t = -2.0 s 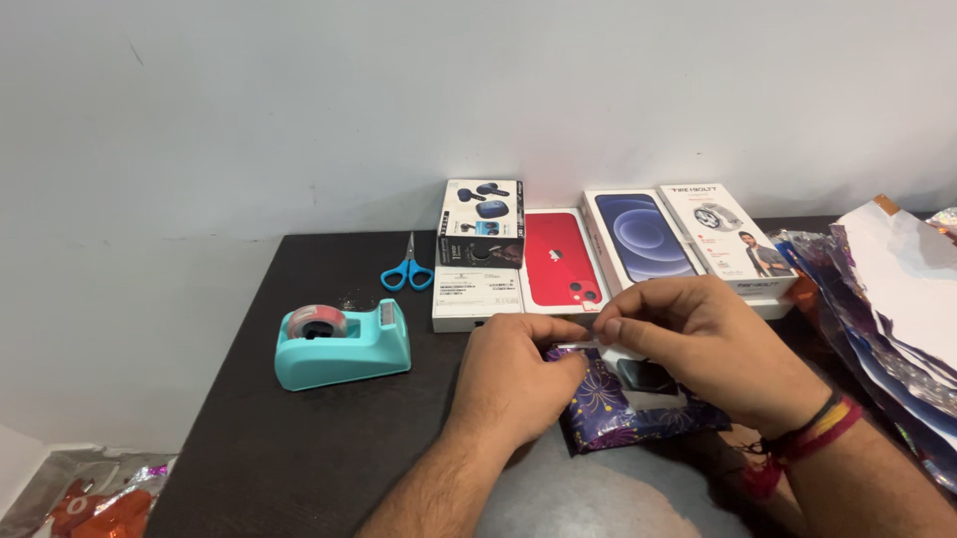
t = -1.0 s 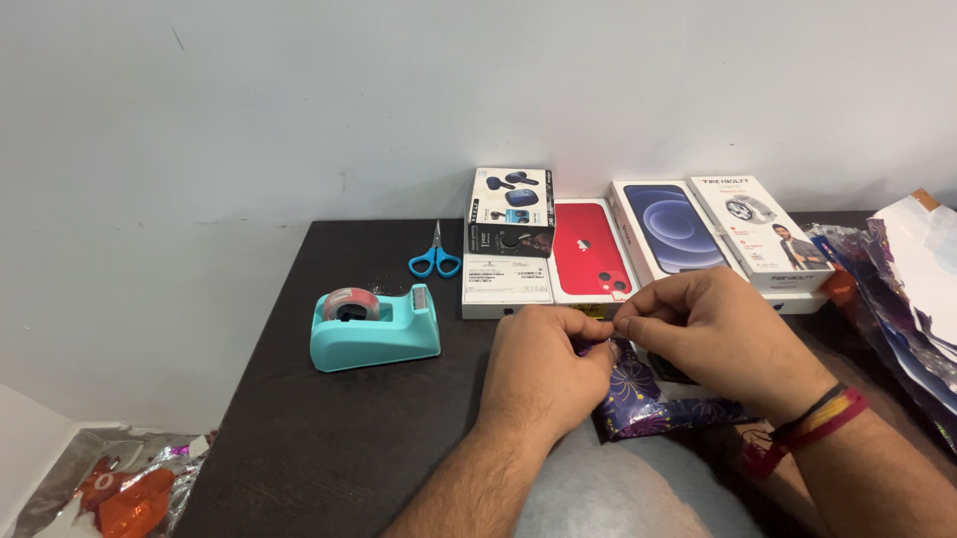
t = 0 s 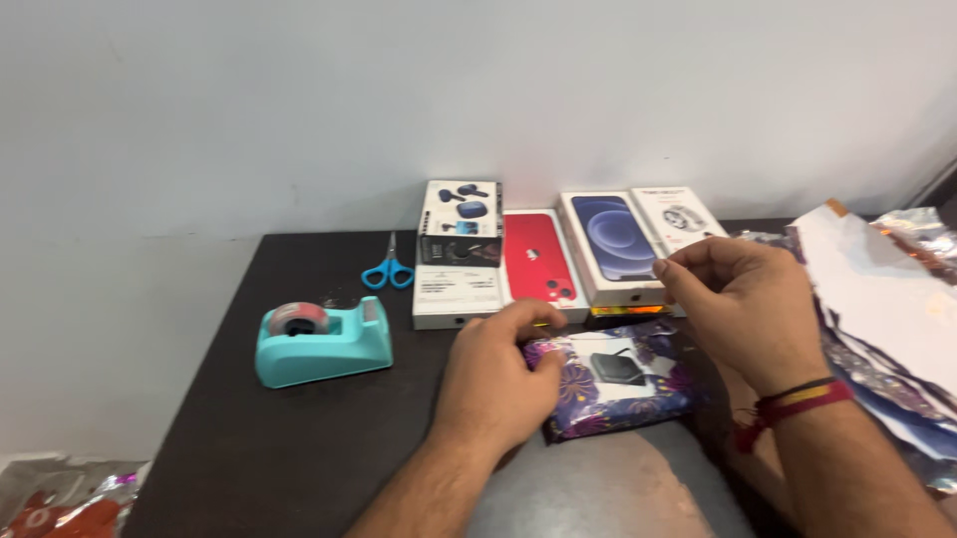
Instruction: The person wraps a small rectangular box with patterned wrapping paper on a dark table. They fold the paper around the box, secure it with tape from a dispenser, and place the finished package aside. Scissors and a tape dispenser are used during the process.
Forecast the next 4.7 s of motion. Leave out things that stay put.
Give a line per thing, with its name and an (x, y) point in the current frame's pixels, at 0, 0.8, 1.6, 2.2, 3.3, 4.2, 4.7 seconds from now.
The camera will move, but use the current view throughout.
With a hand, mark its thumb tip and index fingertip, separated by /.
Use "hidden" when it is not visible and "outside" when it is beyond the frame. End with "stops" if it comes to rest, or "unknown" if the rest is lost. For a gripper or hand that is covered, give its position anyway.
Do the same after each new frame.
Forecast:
small box wrapped in purple fireworks paper: (613, 380) (610, 381) (651, 359) (632, 298) (640, 307) (669, 316) (602, 260)
left hand: (557, 353)/(558, 327) (538, 339)/(544, 316) (604, 399)/(594, 336) (595, 339)/(549, 228) (593, 301)/(575, 268) (609, 336)/(647, 279) (561, 297)/(556, 203)
right hand: (664, 270)/(668, 275) (662, 353)/(653, 320) (703, 390)/(682, 329) (720, 311)/(701, 283) (741, 304)/(694, 287) (676, 341)/(719, 279) (622, 283)/(625, 228)

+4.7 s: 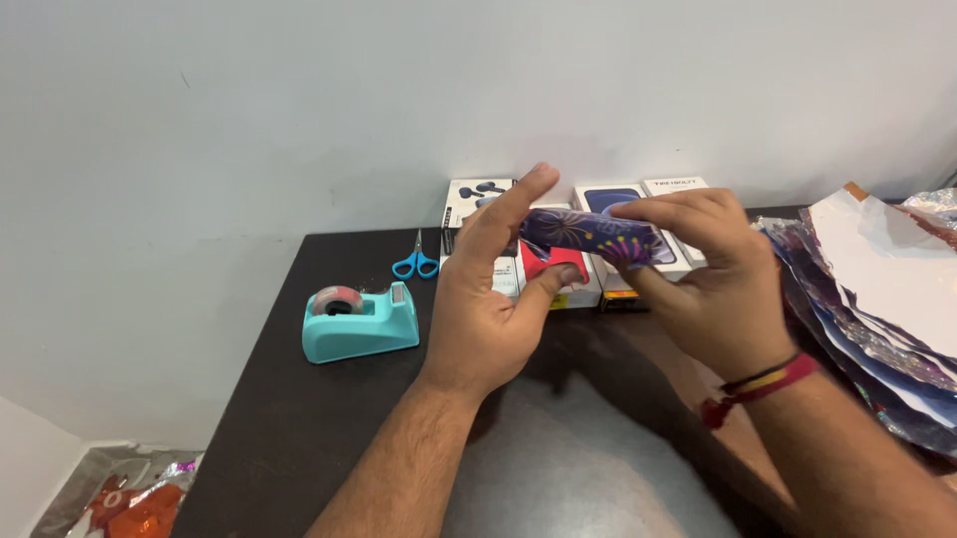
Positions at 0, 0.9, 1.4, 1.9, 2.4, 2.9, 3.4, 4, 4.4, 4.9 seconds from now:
small box wrapped in purple fireworks paper: (595, 238) (589, 224) (568, 244) (365, 193) (365, 244) (356, 239) (316, 251) stops
small blue-handled scissors: (416, 260) (416, 260) (416, 260) (416, 260) (416, 260) (416, 260) (416, 260) (425, 259) (424, 255) (603, 213)
left hand: (560, 270)/(549, 186) (549, 276)/(522, 195) (501, 266)/(507, 225) (327, 220)/(319, 183) (302, 287)/(330, 255) (424, 267)/(407, 229) (419, 257)/(395, 237) (415, 252)/(401, 244) (414, 238)/(395, 231) (572, 211)/(565, 225)
right hand: (616, 259)/(616, 210) (643, 264)/(656, 216) (622, 283)/(635, 220) (629, 273)/(637, 230) (629, 275)/(634, 232) (627, 276)/(629, 236) (625, 279)/(629, 240) (630, 279)/(636, 238) (628, 276)/(633, 235) (610, 276)/(601, 244)

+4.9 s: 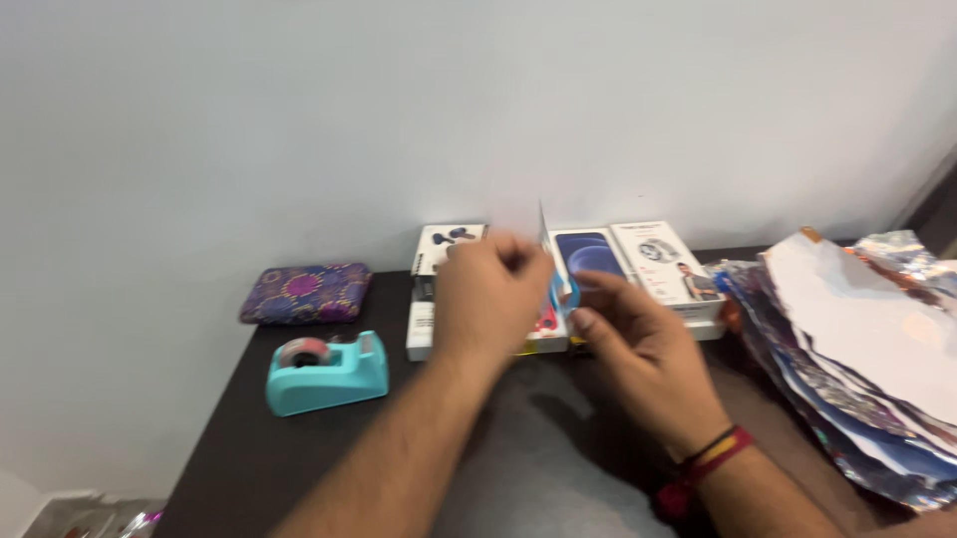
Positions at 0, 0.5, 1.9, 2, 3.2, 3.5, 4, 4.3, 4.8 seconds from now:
small blue-handled scissors: (556, 276) (764, 281) (949, 283) outside (897, 359) (933, 335) (906, 370) (910, 369) outside
bunch of white-backed wrapping paper sheets: (864, 314) (864, 314) (930, 306) (942, 278) outside outside outside outside outside
left hand: (545, 252)/(540, 264) (598, 342)/(590, 346) (592, 345)/(583, 354) (592, 345)/(583, 353) (828, 429)/(833, 368) (817, 428)/(831, 384) (827, 438)/(775, 344) (826, 432)/(814, 374) (826, 432)/(820, 383)
right hand: (583, 315)/(575, 282) (700, 279)/(701, 290) (910, 303)/(910, 300) (933, 280)/(931, 273) (834, 373)/(838, 363) (848, 342)/(849, 353) (828, 398)/(845, 370) (827, 404)/(851, 366) outside

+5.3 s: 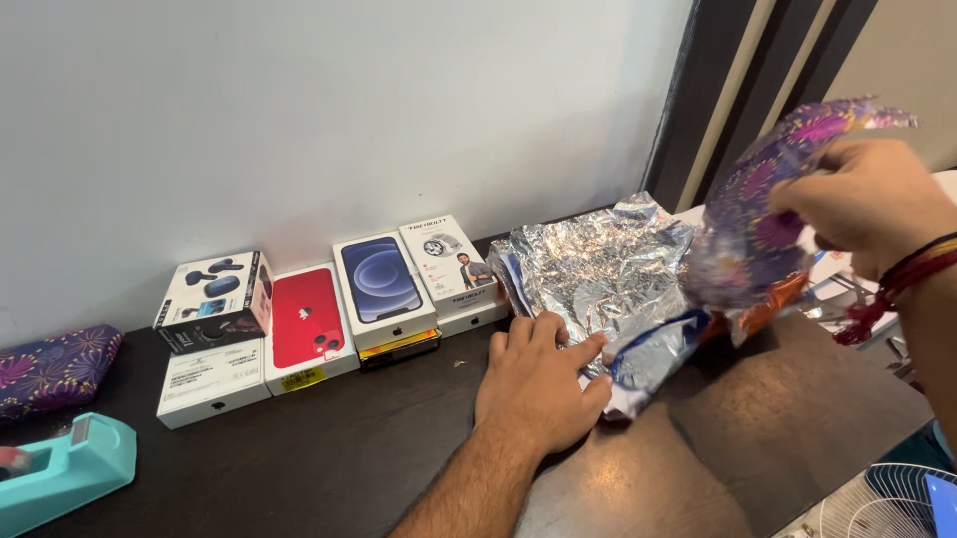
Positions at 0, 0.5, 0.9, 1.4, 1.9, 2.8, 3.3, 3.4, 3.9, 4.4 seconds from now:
small blue-handled scissors: (736, 198) (736, 184) (737, 172) (556, 328) (567, 287) (532, 295) (541, 309) (528, 321) (532, 336) (553, 317)
bunch of white-backed wrapping paper sheets: (770, 206) (806, 144) (769, 82) (507, 253) (362, 246) (360, 278) (411, 357) (415, 369) (412, 367) (431, 416)
left hand: (600, 382)/(597, 341) (605, 384)/(601, 343) (598, 380)/(595, 333) (483, 297)/(476, 284) (352, 301)/(344, 285) (300, 349)/(305, 326) (309, 364)/(318, 340) (313, 362)/(323, 341) (323, 365)/(323, 338) (350, 399)/(360, 354)
right hand: (771, 194)/(781, 194) (807, 127)/(805, 109) (717, 182)/(692, 166) (556, 320)/(517, 302) (507, 265)/(510, 253) (490, 298)/(499, 297) (491, 310)/(500, 301) (480, 323)/(494, 303) (493, 339)/(502, 341) (518, 309)/(516, 317)

